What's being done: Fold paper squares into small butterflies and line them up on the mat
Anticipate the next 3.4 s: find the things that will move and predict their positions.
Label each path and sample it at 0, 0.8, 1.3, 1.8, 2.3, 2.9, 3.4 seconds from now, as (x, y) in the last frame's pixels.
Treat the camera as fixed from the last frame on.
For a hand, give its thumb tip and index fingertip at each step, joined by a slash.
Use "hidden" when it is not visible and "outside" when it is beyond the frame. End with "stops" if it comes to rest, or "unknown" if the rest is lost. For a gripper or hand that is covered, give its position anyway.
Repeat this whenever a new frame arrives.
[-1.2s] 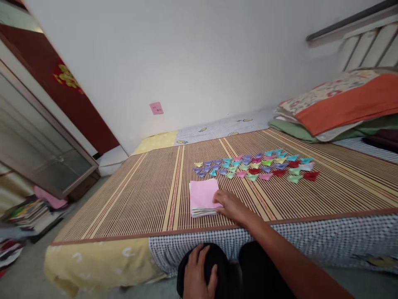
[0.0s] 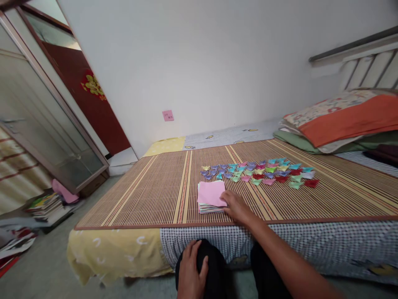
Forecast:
pink paper square: (211, 194) (240, 211) (250, 224) (226, 165) (221, 165) (221, 167) (213, 169)
left hand: (203, 257)/(202, 241) (196, 256)/(195, 242) (219, 219)/(230, 215) (218, 170)/(218, 171) (214, 167)/(213, 170) (214, 168)/(212, 166) (207, 169)/(207, 169)
right hand: (219, 202)/(218, 196) (253, 194)/(252, 195) (267, 202)/(266, 201) (240, 166)/(239, 164) (229, 166)/(229, 166) (232, 166)/(231, 168) (222, 166)/(222, 168)

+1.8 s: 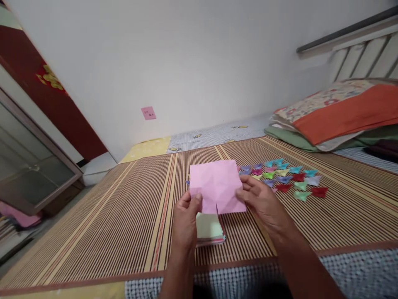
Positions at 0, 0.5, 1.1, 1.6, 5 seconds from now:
pink paper square: (216, 187) (209, 183) (208, 188) (198, 190) (238, 201)
light green paper square: (208, 225) (208, 225) (208, 225) (208, 225) (196, 209)
stack of colored paper squares: (209, 228) (209, 228) (209, 228) (209, 228) (207, 221)
left hand: (205, 194)/(205, 191) (200, 186)/(199, 188) (198, 190)/(197, 184) (190, 189)/(191, 186) (211, 229)/(213, 224)
right hand: (236, 186)/(234, 180) (220, 183)/(220, 182) (224, 184)/(223, 185) (211, 183)/(211, 185) (247, 202)/(248, 199)

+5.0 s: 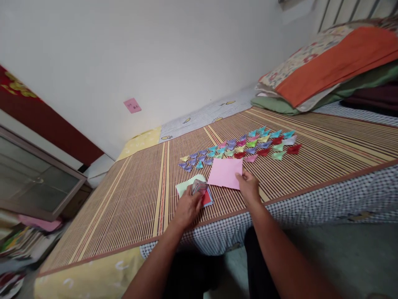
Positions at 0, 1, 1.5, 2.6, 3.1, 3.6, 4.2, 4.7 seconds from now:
pink paper square: (225, 173) (225, 172) (225, 173) (225, 172) (225, 172) (215, 183) (196, 194) (203, 195)
light green paper square: (188, 185) (188, 185) (187, 185) (187, 185) hidden hidden hidden (177, 182)
stack of colored paper squares: (196, 192) (196, 192) (196, 191) (196, 190) (194, 193) (187, 195) (176, 195) (187, 188)
left hand: (202, 199)/(205, 194) (205, 202)/(205, 194) (198, 195)/(199, 195) (200, 197)/(201, 195) (186, 188)/(184, 183) (176, 191)/(177, 188) (171, 196)/(171, 199) (190, 196)/(192, 197)
right hand: (234, 172)/(235, 170) (233, 172)/(235, 170) (234, 172)/(235, 170) (234, 172)/(235, 170) (234, 172)/(235, 169) (221, 177)/(222, 173) (198, 187)/(199, 182) (202, 186)/(203, 180)

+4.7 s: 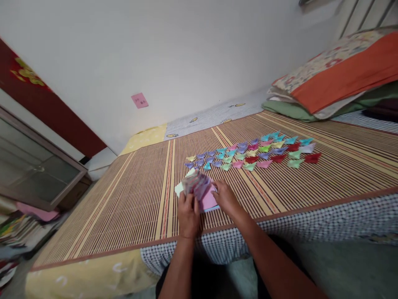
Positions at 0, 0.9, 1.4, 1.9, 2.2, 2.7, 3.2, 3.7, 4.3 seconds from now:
light green paper square: (184, 183) (199, 192) (199, 192) (196, 193) (197, 194) (197, 198) (205, 185) (208, 175) (207, 176)
left hand: (197, 198)/(199, 200) (186, 190)/(184, 187) (187, 194)/(185, 188) (184, 194)/(179, 185) (170, 178)/(170, 174) (165, 178)/(164, 176) (185, 171)/(185, 168) (196, 169)/(200, 170) (191, 173)/(194, 175)
right hand: (209, 189)/(210, 183) (209, 188)/(209, 182) (211, 194)/(211, 184) (210, 197)/(211, 184) (213, 174)/(210, 170) (207, 182)/(204, 179) (215, 162)/(215, 165) (220, 154)/(221, 153) (214, 165)/(212, 165)

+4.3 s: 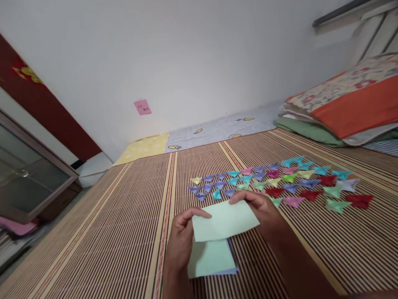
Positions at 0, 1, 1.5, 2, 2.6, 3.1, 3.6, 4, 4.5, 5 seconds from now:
light green paper square: (224, 220) (220, 217) (217, 211) (214, 203) (218, 206) (219, 198) (212, 197) (209, 197) (212, 201) (212, 207)
left hand: (202, 215)/(206, 217) (210, 205)/(209, 219) (206, 202)/(207, 208) (201, 203)/(204, 193) (199, 202)/(201, 212) (202, 203)/(204, 214) (197, 202)/(198, 201) (194, 205)/(191, 217) (199, 202)/(196, 202) (206, 204)/(207, 200)
right hand: (235, 206)/(233, 205) (229, 200)/(228, 204) (224, 203)/(222, 210) (227, 201)/(229, 206) (235, 196)/(236, 201) (239, 191)/(239, 197) (233, 195)/(234, 202) (231, 193)/(231, 184) (228, 196)/(232, 198) (224, 204)/(226, 206)

